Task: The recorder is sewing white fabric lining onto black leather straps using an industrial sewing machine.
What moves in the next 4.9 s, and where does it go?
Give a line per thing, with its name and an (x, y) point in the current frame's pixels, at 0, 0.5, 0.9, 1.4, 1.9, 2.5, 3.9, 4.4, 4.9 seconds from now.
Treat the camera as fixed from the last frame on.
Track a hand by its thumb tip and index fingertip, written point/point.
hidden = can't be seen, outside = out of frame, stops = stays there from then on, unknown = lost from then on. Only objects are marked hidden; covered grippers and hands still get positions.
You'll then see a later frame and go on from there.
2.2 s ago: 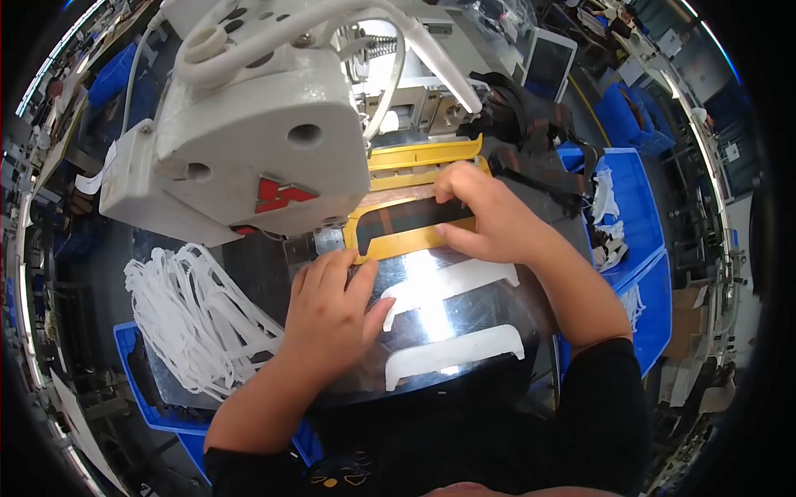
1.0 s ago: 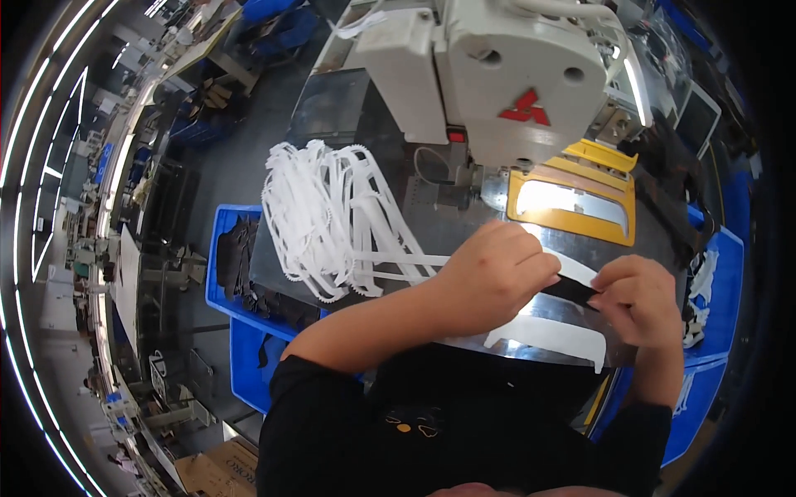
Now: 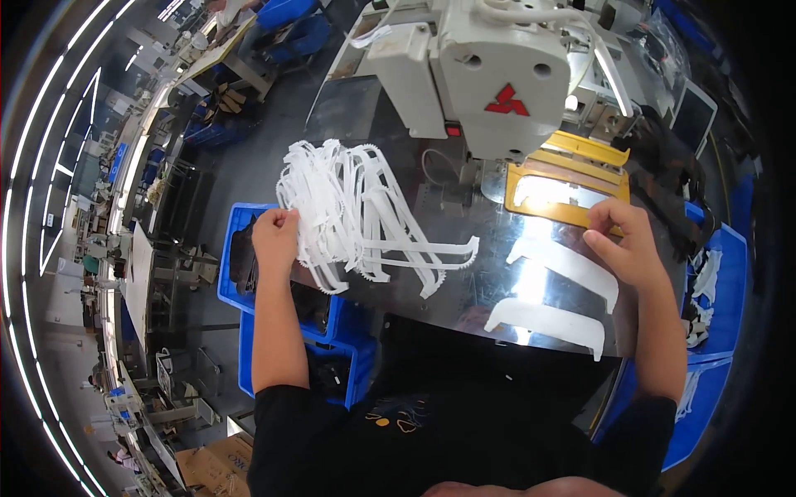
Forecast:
white notched strip: (294, 205) (477, 257) (547, 256) (568, 190) (568, 196) (567, 199) (564, 193) (572, 193) (572, 193)
left hand: (292, 212)/(287, 217) (463, 266)/(461, 259) (527, 255)/(537, 247) (511, 249)/(517, 215) (509, 251)/(515, 201) (497, 251)/(504, 202) (513, 255)/(516, 240) (526, 253)/(521, 247) (542, 270)/(543, 236)
right hand: (588, 237)/(592, 224) (543, 314)/(546, 250) (568, 256)/(575, 243) (604, 205)/(610, 215) (612, 218)/(628, 231) (608, 221)/(630, 232) (570, 236)/(574, 215) (549, 269)/(555, 249) (551, 258)/(562, 252)

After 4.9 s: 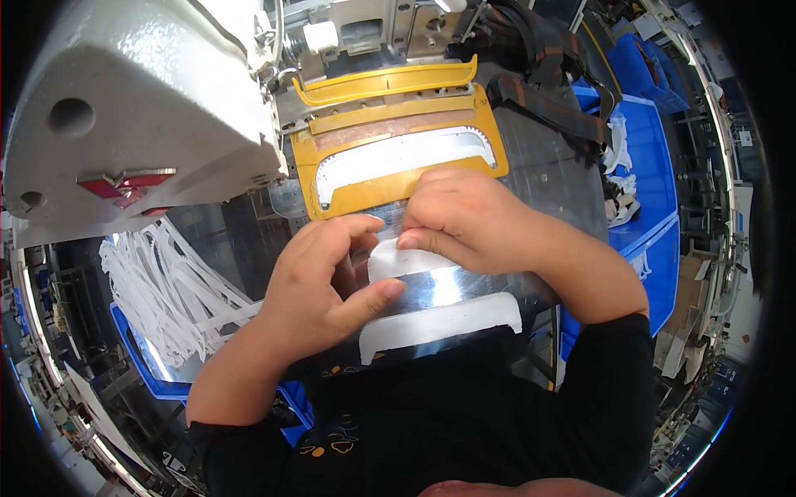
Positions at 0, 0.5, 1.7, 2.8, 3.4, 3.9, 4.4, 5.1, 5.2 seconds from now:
white fabric lining piece: (420, 258) (427, 260) (381, 171) (385, 158) (404, 155) stops
dark plaid fabric piece: hidden hidden hidden hidden hidden (555, 108) (542, 108) (542, 84) (475, 111)
left hand: (395, 278)/(379, 231) (376, 260)/(364, 259) (377, 276)/(365, 249) (367, 261)/(334, 194) (358, 262)/(321, 198) (354, 265)/(318, 198) (351, 267)/(315, 205) (360, 265)/(329, 213) (358, 263)/(329, 216)
right hand: (404, 249)/(417, 233) (396, 264)/(404, 243) (343, 168)/(349, 157) (381, 152)/(385, 118) (475, 141)/(490, 125) (482, 160)/(512, 150) (531, 120)/(535, 90) (554, 73)/(548, 70) (485, 94)/(483, 94)

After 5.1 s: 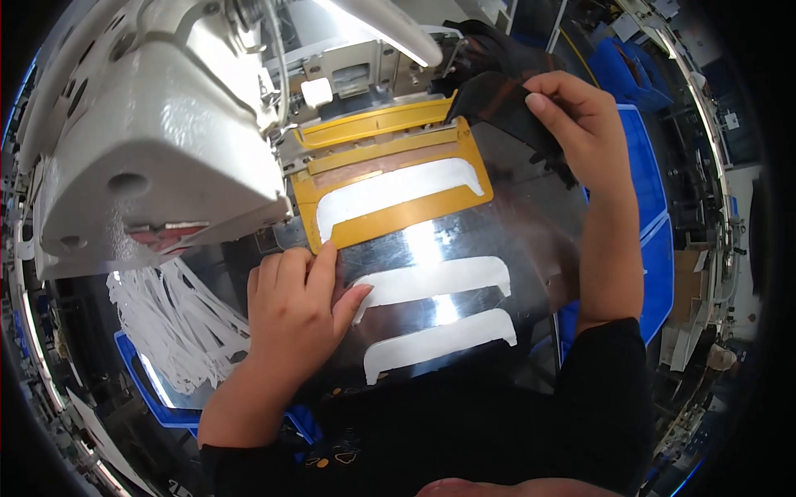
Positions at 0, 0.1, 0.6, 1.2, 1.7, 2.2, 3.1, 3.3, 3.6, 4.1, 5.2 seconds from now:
dark plaid fabric piece: (517, 109) (455, 144) (531, 101) (476, 137) (372, 197) (371, 197) (391, 190) (392, 190) (393, 189) (392, 189) (347, 213)
yellow hinged sewing template: (391, 178) (391, 178) (391, 178) (391, 178) (391, 178) (391, 178) (391, 178) (391, 178) (391, 178) (391, 178) (344, 203)
left hand: (359, 292)/(328, 246) (357, 291)/(328, 249) (359, 293)/(331, 253) (355, 293)/(335, 256) (365, 289)/(339, 233) (357, 287)/(326, 232) (330, 272)/(314, 247) (328, 275)/(310, 245) (319, 278)/(304, 245) (321, 278)/(303, 246) (346, 293)/(324, 250)
right hand: (528, 98)/(523, 95) (463, 127)/(462, 126) (523, 90)/(524, 95) (467, 116)/(463, 112) (370, 190)/(378, 179) (370, 198)/(379, 180) (436, 176)/(465, 172) (448, 180)/(480, 180) (484, 192)/(472, 174) (494, 204)/(472, 196) (451, 207)/(448, 198)

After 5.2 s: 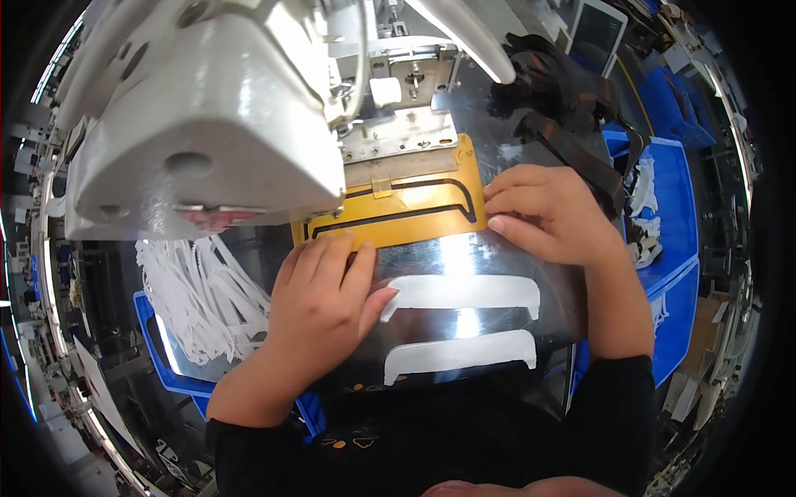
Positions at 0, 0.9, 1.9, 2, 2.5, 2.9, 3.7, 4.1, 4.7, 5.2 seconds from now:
dark plaid fabric piece: (396, 214) (366, 219) (417, 186) (417, 178) (415, 165) (412, 166) (386, 182) (370, 190) hidden hidden
yellow hinged sewing template: (393, 203) (367, 208) (418, 177) (418, 170) (417, 156) (413, 157) (386, 172) (371, 178) (332, 188) (307, 188)
left hand: (381, 292)/(366, 246) (388, 303)/(366, 240) (396, 307)/(371, 246) (396, 303)/(372, 241) (390, 292)/(358, 225) (386, 287)/(353, 221) (377, 273)/(337, 211) (360, 264)/(317, 210) (345, 250)/(303, 209) (338, 249)/(292, 203)
right hand: (498, 223)/(495, 213) (464, 251)/(453, 225) (475, 227)/(498, 208) (476, 224)/(494, 199) (478, 212)/(486, 180) (477, 217)/(482, 185) (466, 226)/(461, 198) (443, 245)/(421, 209) (442, 248)/(417, 209) (440, 249)/(414, 210)

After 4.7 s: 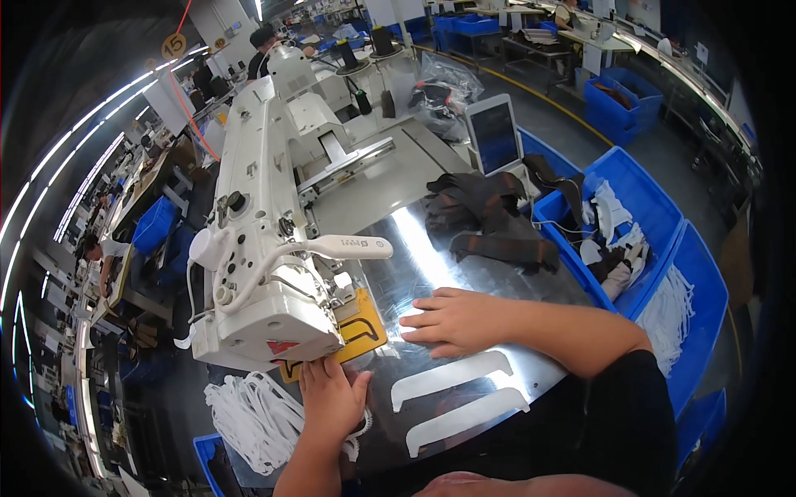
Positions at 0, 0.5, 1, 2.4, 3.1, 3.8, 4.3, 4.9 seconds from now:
yellow hinged sewing template: (346, 337) (329, 341) (327, 338) (337, 353) (347, 338) (378, 332) (404, 323) (404, 313)
left hand: (366, 376)/(329, 355) (361, 378)/(321, 352) (353, 376)/(316, 352) (375, 393)/(338, 373) (376, 388)/(348, 359) (383, 400)/(373, 356) (400, 404)/(383, 368) (407, 401)/(388, 369)
right hand: (432, 355)/(406, 335) (431, 355)/(404, 336) (429, 356)/(401, 335) (425, 357)/(397, 336) (409, 336)/(413, 321) (413, 335)/(415, 316) (445, 309)/(444, 300) (458, 336)/(452, 318)

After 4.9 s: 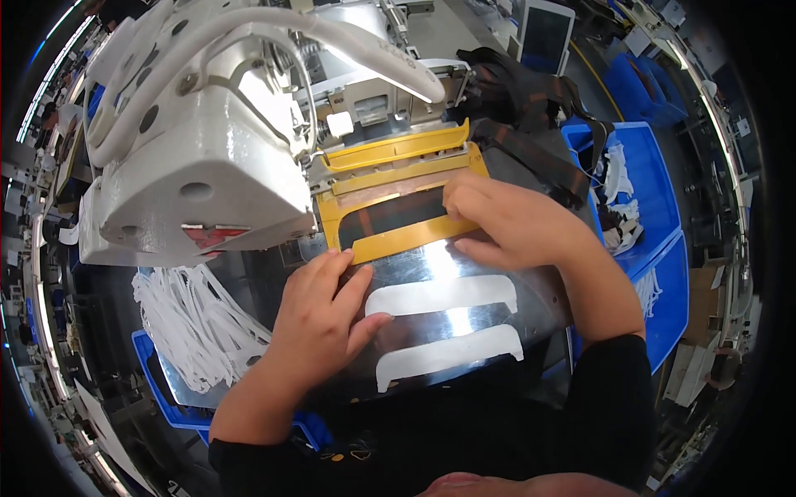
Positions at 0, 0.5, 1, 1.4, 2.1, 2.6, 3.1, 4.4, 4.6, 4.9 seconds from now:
dark plaid fabric piece: (404, 211) (407, 210) (383, 295) (145, 371) hidden hidden hidden hidden hidden hidden
white notched strip: hidden hidden hidden hidden (155, 354) (391, 311) (413, 247) (409, 210) (409, 210) (397, 213)
left hand: (381, 319)/(364, 272) (378, 306)/(354, 260) (333, 329)/(324, 305) (139, 387)/(132, 386) (164, 383)/(157, 383) (332, 350)/(326, 346) (347, 291)/(335, 249) (359, 291)/(340, 248) stops
right hand: (463, 248)/(464, 223) (464, 199)/(473, 177) (496, 240)/(504, 211) (467, 202)/(467, 195) (446, 227)/(443, 218) (453, 286)/(442, 258) (455, 223)/(473, 201) (474, 205)/(503, 193) (461, 209)/(474, 193) (431, 246)/(419, 220)

